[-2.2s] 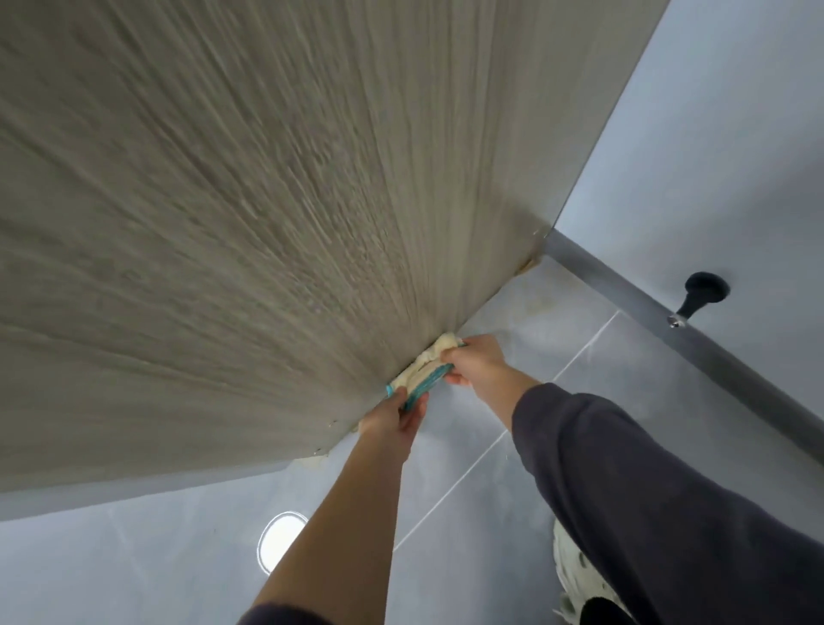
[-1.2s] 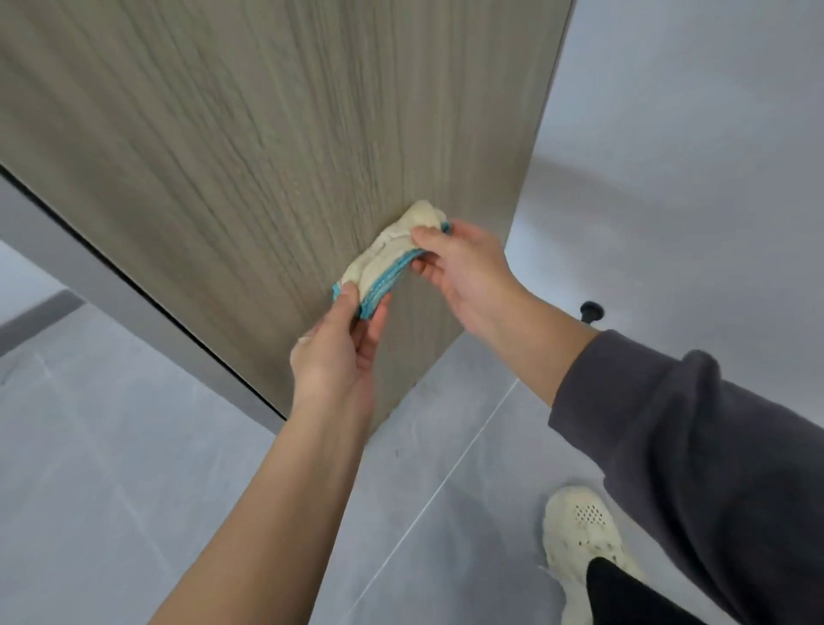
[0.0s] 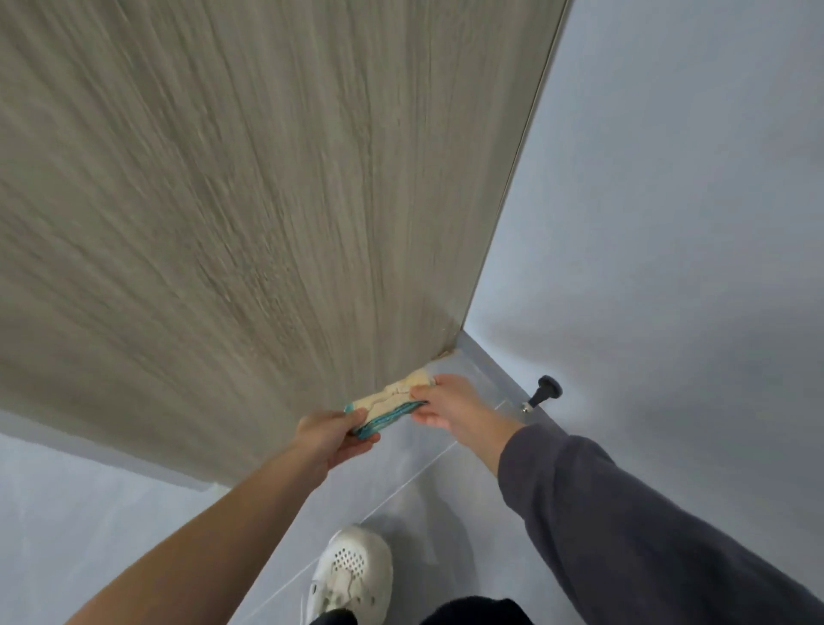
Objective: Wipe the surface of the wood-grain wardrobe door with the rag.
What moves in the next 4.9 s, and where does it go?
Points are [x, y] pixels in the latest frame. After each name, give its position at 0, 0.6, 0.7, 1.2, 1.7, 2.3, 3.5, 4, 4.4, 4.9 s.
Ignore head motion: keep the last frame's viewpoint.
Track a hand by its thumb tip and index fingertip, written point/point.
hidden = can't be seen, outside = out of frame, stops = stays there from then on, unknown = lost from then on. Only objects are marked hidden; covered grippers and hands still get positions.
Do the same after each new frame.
cream rag with teal edging: [389, 403] [373, 405] [374, 404] [375, 370] [344, 270] [415, 363] [409, 316] [423, 194] [448, 355] [439, 361]
left hand: [366, 414]/[364, 420] [362, 413]/[365, 416] [360, 414]/[362, 415] [355, 385]/[365, 387] [298, 287]/[322, 288] [397, 382]/[403, 387] [385, 333]/[392, 335] [376, 229]/[390, 218] [432, 366]/[435, 372] [428, 368]/[429, 378]
right hand: [409, 393]/[415, 390] [388, 391]/[396, 394] [390, 389]/[397, 393] [393, 357]/[395, 355] [374, 253]/[376, 248] [430, 353]/[432, 343] [426, 304]/[432, 302] [457, 188]/[450, 175] [462, 348]/[464, 345] [451, 352]/[451, 357]

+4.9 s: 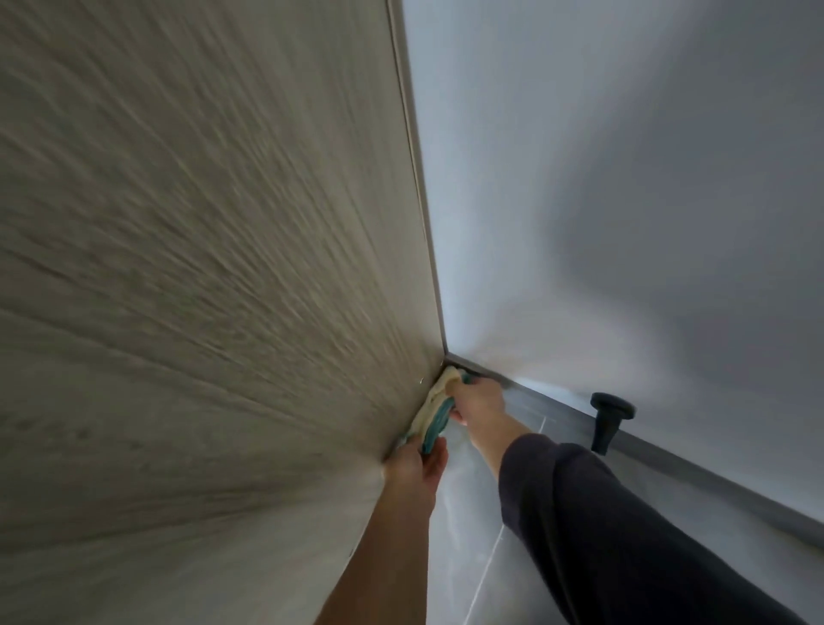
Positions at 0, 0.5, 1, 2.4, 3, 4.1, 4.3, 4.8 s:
cream rag with teal edging: [435, 408] [425, 388] [340, 296] [389, 473] [186, 533] hidden hidden hidden
left hand: [425, 435]/[433, 440] [410, 426]/[423, 422] [298, 393]/[326, 370] [374, 511]/[381, 511] outside/[147, 619] unknown
right hand: [446, 386]/[449, 392] [438, 364]/[436, 359] [372, 234]/[370, 226] [400, 446]/[406, 439] [230, 426]/[261, 418] unknown

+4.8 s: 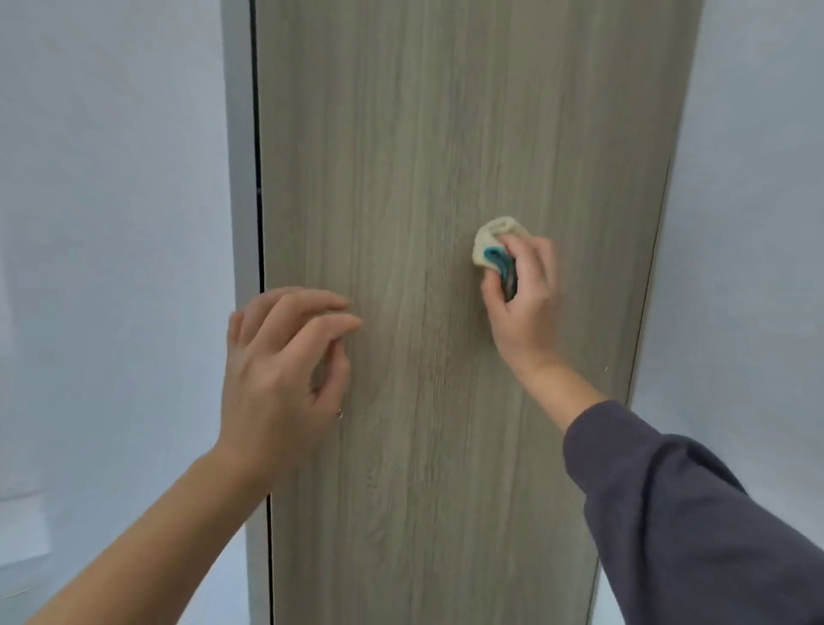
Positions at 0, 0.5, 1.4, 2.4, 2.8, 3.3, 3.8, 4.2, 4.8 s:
cream rag with teal edging: [496, 249] [451, 163] outside [244, 216] [236, 147] [230, 228] [239, 281] [232, 256] [234, 267]
left hand: [328, 331]/[346, 322] [291, 291]/[293, 221] [222, 298]/[228, 263] [233, 313]/[245, 283] [245, 304]/[253, 277] [251, 293]/[255, 266] [242, 283]/[250, 262] [240, 286]/[247, 262] [239, 263]/[241, 236]
right hand: [494, 268]/[501, 243] [450, 184]/[461, 153] [219, 14]/[218, 0] [216, 236]/[238, 231] [254, 145]/[236, 142] [230, 220]/[232, 228] [224, 304]/[236, 309] [224, 262]/[232, 270] [232, 264]/[237, 270]

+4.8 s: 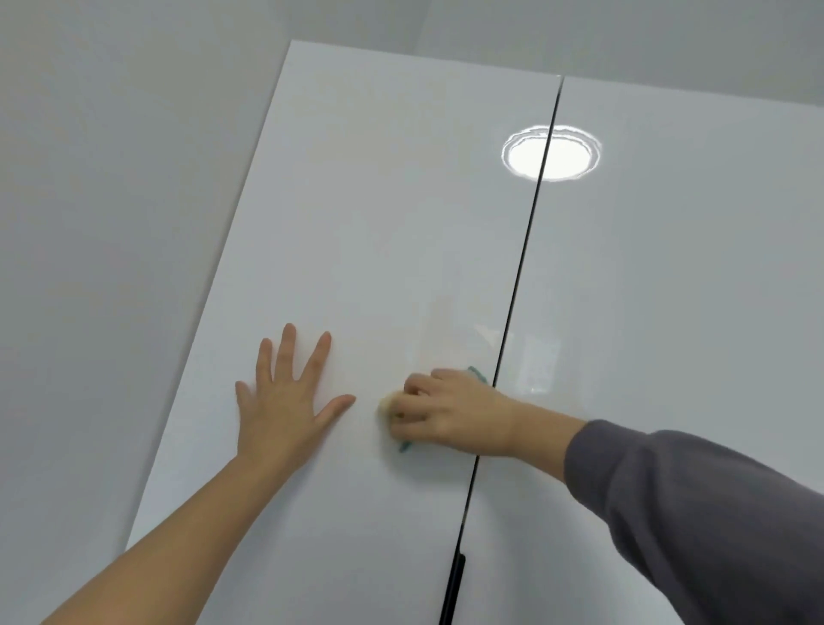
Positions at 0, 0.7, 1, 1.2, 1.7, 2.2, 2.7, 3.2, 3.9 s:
cream rag with teal edging: [399, 414] [503, 285] [520, 461] [538, 276] [382, 206] [316, 549] outside hidden hidden
left hand: [348, 393]/[320, 334] [387, 428]/[368, 350] [437, 454]/[425, 370] [428, 444]/[415, 367] [317, 408]/[283, 336] [195, 597]/[176, 516] outside unknown
right hand: [414, 411]/[406, 420] [530, 294]/[505, 284] [546, 460]/[527, 468] [558, 287]/[536, 271] [407, 221]/[387, 208] [267, 594]/[255, 597] outside unknown

